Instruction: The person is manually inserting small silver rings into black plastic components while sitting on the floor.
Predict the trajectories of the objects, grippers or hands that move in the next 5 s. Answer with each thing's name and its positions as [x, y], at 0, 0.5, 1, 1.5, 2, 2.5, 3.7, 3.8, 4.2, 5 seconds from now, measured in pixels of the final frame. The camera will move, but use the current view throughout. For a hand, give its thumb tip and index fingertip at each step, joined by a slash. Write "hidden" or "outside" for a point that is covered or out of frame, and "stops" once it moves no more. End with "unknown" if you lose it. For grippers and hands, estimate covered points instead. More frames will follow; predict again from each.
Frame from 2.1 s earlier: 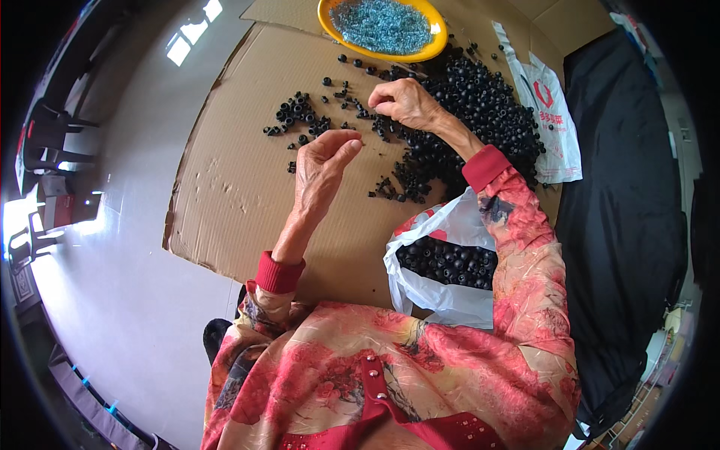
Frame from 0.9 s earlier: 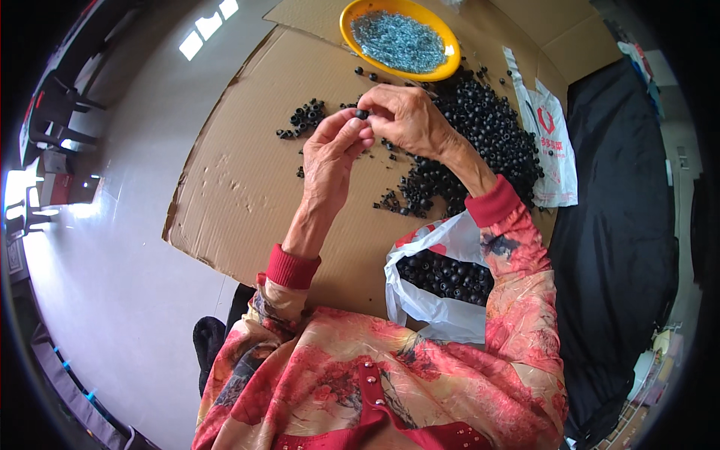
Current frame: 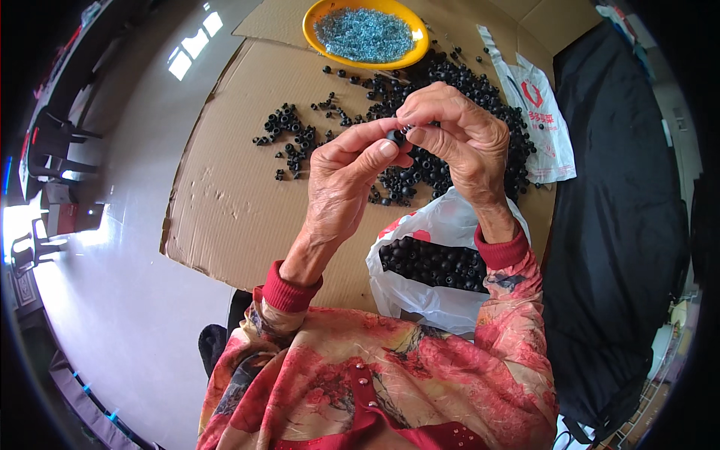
round black plastic shell: [395, 138] [388, 136] [387, 139] [328, 123] [324, 130] [363, 132] [398, 137] [400, 137] [408, 133] [410, 124]
small black plastic plug: hidden hidden hidden hidden hidden [387, 132] [407, 137] [409, 137] hidden hidden
left hand: [386, 146]/[396, 120] [384, 141]/[391, 117] [382, 148]/[385, 129] [321, 132]/[327, 116] [311, 135]/[319, 124] [348, 135]/[363, 122] [388, 145]/[392, 128] [391, 145]/[396, 127] [391, 134]/[402, 125] [391, 127]/[404, 117]
right hand: [410, 134]/[411, 121] [403, 142]/[400, 133] [399, 137]/[396, 129] [393, 133]/[389, 129] [369, 135]/[365, 137] [392, 139]/[392, 129] [413, 140]/[415, 131] [414, 142]/[416, 133] [419, 131]/[419, 119] [427, 114]/[423, 103]

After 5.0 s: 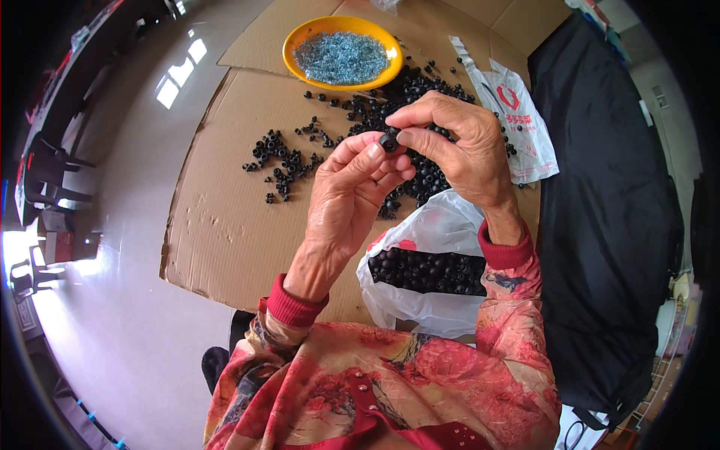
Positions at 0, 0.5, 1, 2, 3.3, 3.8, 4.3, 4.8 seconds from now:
round black plastic shell: [389, 142] [388, 138] [396, 138] [411, 143] [432, 264] hidden hidden hidden
left hand: [371, 146]/[382, 135] [367, 142]/[377, 132] [373, 148]/[388, 128] [392, 147]/[406, 137] [357, 171]/[367, 168] [358, 149]/[365, 147] [319, 91]/[313, 81] [333, 120]/[333, 101]
right hand: [403, 131]/[398, 121] [402, 152]/[404, 123] [406, 149]/[411, 125] [420, 152]/[425, 132] [436, 266]/[441, 258] [413, 211]/[418, 197] [366, 139]/[364, 113] [373, 150]/[374, 126]

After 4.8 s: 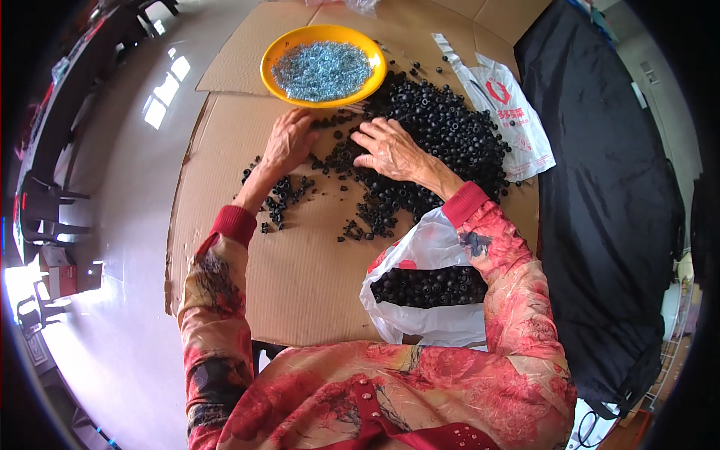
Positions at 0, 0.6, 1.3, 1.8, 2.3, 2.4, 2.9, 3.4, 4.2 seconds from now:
yellow bowl of small silver rings: [323, 67] [323, 67] [328, 70] [320, 73] [311, 110] [305, 118] [234, 138] [219, 142] [272, 109]
left hand: [315, 135]/[313, 116] [284, 93]/[296, 99] [289, 98]/[290, 95] [268, 113]/[270, 108] [239, 164]/[248, 153] [233, 176]/[240, 165] [181, 205]/[185, 188] [174, 209]/[176, 194] [227, 162]/[229, 155]
right hand: [358, 164]/[358, 139] [380, 137]/[382, 134] [391, 127]/[394, 125] [407, 62]/[409, 61] [404, 54]/[401, 52] [400, 53]/[397, 51] [386, 75]/[390, 78] [378, 81]/[373, 81] [398, 83]/[398, 82]

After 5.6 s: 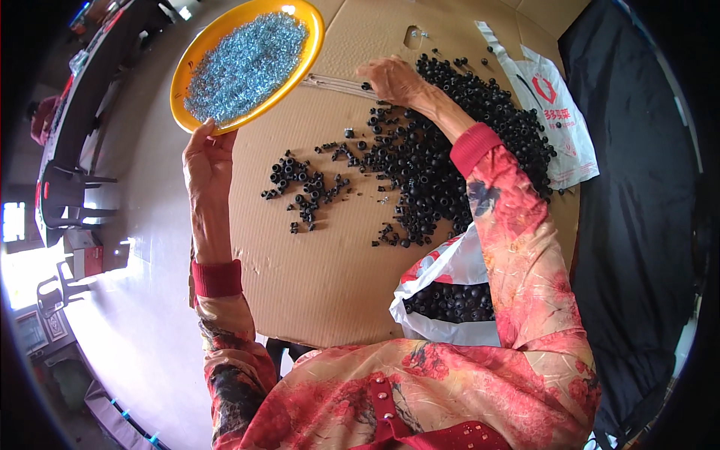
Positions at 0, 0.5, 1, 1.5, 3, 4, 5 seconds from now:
yellow bowl of small silver rings: [246, 65] [268, 77] [279, 74] [335, 80] [383, 105] [370, 86] [358, 76]
left hand: [208, 122]/[207, 118] [232, 130]/[232, 127] [244, 125]/[244, 121] [291, 126]/[295, 119] [328, 132]/[336, 129] [311, 106]/[323, 106] [287, 112]/[288, 112]
right hand: [375, 76]/[368, 74] [407, 91]/[402, 90] [350, 140]/[351, 130] [422, 76]/[410, 84] [457, 111]/[444, 109] [445, 86]/[433, 91] [434, 85]/[436, 77]

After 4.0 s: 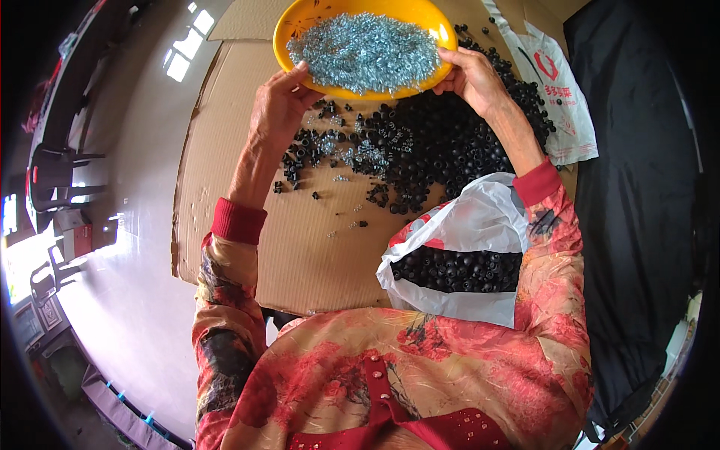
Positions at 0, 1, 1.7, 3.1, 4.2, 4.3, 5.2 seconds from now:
left hand: [301, 64]/[315, 65] [276, 70]/[278, 72] [362, 201]/[359, 173] [366, 249]/[371, 231] [400, 222]/[399, 198] [400, 232]/[399, 213] [365, 168]/[357, 145]
right hand: [443, 50]/[431, 55] [431, 49]/[435, 43] [381, 150]/[362, 149] [426, 221]/[426, 216] [427, 165]/[413, 150] [428, 160]/[415, 148] [387, 150]/[367, 123]

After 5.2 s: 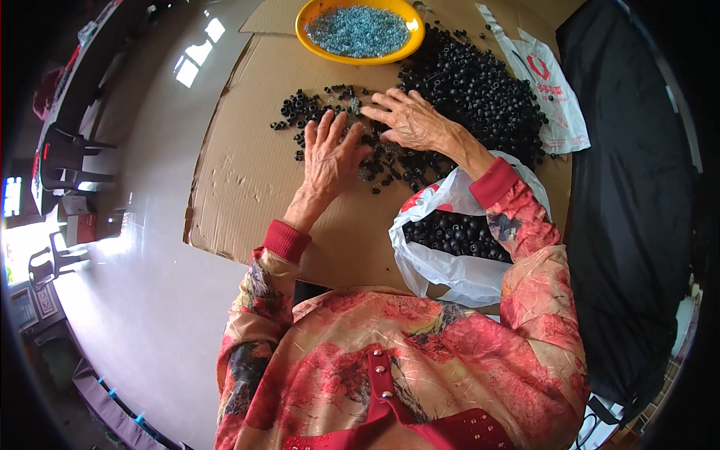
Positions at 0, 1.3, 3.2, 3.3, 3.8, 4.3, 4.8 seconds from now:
left hand: [365, 146]/[359, 125] [384, 200]/[378, 182] [342, 157]/[339, 145] [344, 155]/[343, 145] [339, 162]/[323, 139] [363, 165]/[345, 131] [339, 163]/[336, 148]
right hand: [385, 134]/[368, 108] [370, 136]/[367, 135] [386, 122]/[385, 121] [372, 135]/[370, 134] [409, 57]/[404, 48] [393, 128]/[395, 125] [369, 111]/[368, 109]

